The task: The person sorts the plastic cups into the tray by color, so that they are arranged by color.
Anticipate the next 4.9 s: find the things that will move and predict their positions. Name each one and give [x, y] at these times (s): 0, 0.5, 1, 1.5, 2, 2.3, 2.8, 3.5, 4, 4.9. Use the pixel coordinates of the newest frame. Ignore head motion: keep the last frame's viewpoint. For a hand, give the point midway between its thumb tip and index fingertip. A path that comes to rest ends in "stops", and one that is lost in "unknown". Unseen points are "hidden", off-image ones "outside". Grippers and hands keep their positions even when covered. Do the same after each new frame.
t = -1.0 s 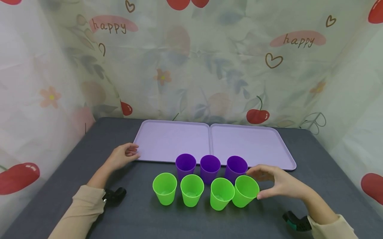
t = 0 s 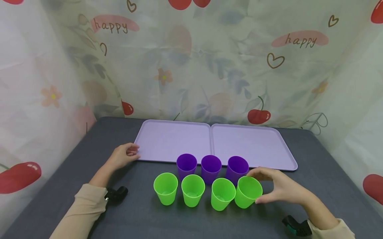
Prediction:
green plastic cup: [248, 192] [256, 180] [256, 166] [242, 149] [223, 139] [211, 136] [191, 132] [169, 134] [159, 139] [153, 146]
right hand: [249, 185] [259, 175] [259, 161] [246, 147] [226, 136] [213, 132] [194, 129] [171, 130] [161, 134] [155, 140]

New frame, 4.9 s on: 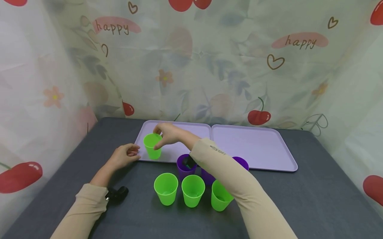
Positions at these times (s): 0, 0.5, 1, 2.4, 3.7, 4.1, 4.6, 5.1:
green plastic cup: [221, 196] [221, 196] [221, 196] [221, 196] [223, 194] [223, 193] [228, 185] [232, 177]
right hand: [156, 140] [155, 138] [171, 123] [224, 174] [222, 187] [223, 186] [228, 179] [234, 170]

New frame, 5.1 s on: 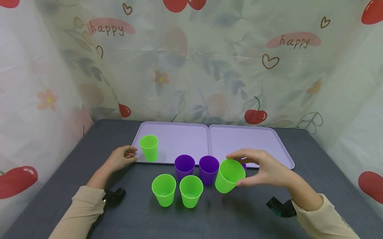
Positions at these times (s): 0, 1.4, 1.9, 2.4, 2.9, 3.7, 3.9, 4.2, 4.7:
green plastic cup: [229, 176] [216, 144] [206, 139] [196, 137] [187, 137] [175, 141] [174, 143] [172, 144] [169, 148]
right hand: [231, 169] [217, 139] [207, 132] [197, 130] [187, 130] [175, 134] [173, 136] [171, 137] [168, 142]

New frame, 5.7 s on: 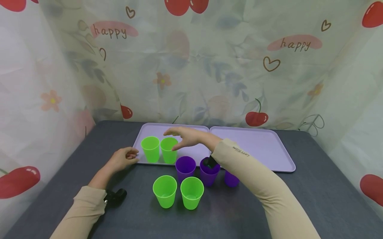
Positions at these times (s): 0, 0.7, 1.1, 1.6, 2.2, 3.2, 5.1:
green plastic cup: [191, 193] [191, 193] [191, 193] [191, 193] [191, 193] [192, 192] [197, 185]
right hand: [169, 141] [186, 138] [196, 150] [202, 161] [199, 177] [194, 185] [199, 179]

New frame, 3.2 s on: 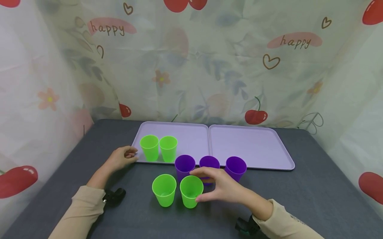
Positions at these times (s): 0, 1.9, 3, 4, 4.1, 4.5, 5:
green plastic cup: [191, 191] [197, 184] [211, 161] [212, 142] [211, 141] [208, 138] [205, 138]
right hand: [193, 184] [198, 178] [215, 153] [215, 136] [215, 135] [212, 133] [208, 131]

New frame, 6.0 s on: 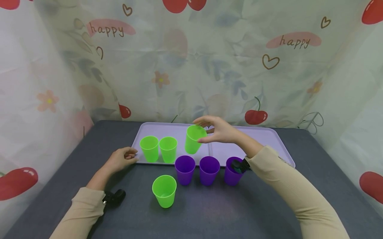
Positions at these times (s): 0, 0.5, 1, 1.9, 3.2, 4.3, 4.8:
green plastic cup: [195, 139] [191, 141] [189, 144] [188, 148] stops
right hand: [196, 132] [192, 134] [189, 137] [187, 142] [190, 142] [178, 179] [170, 185]

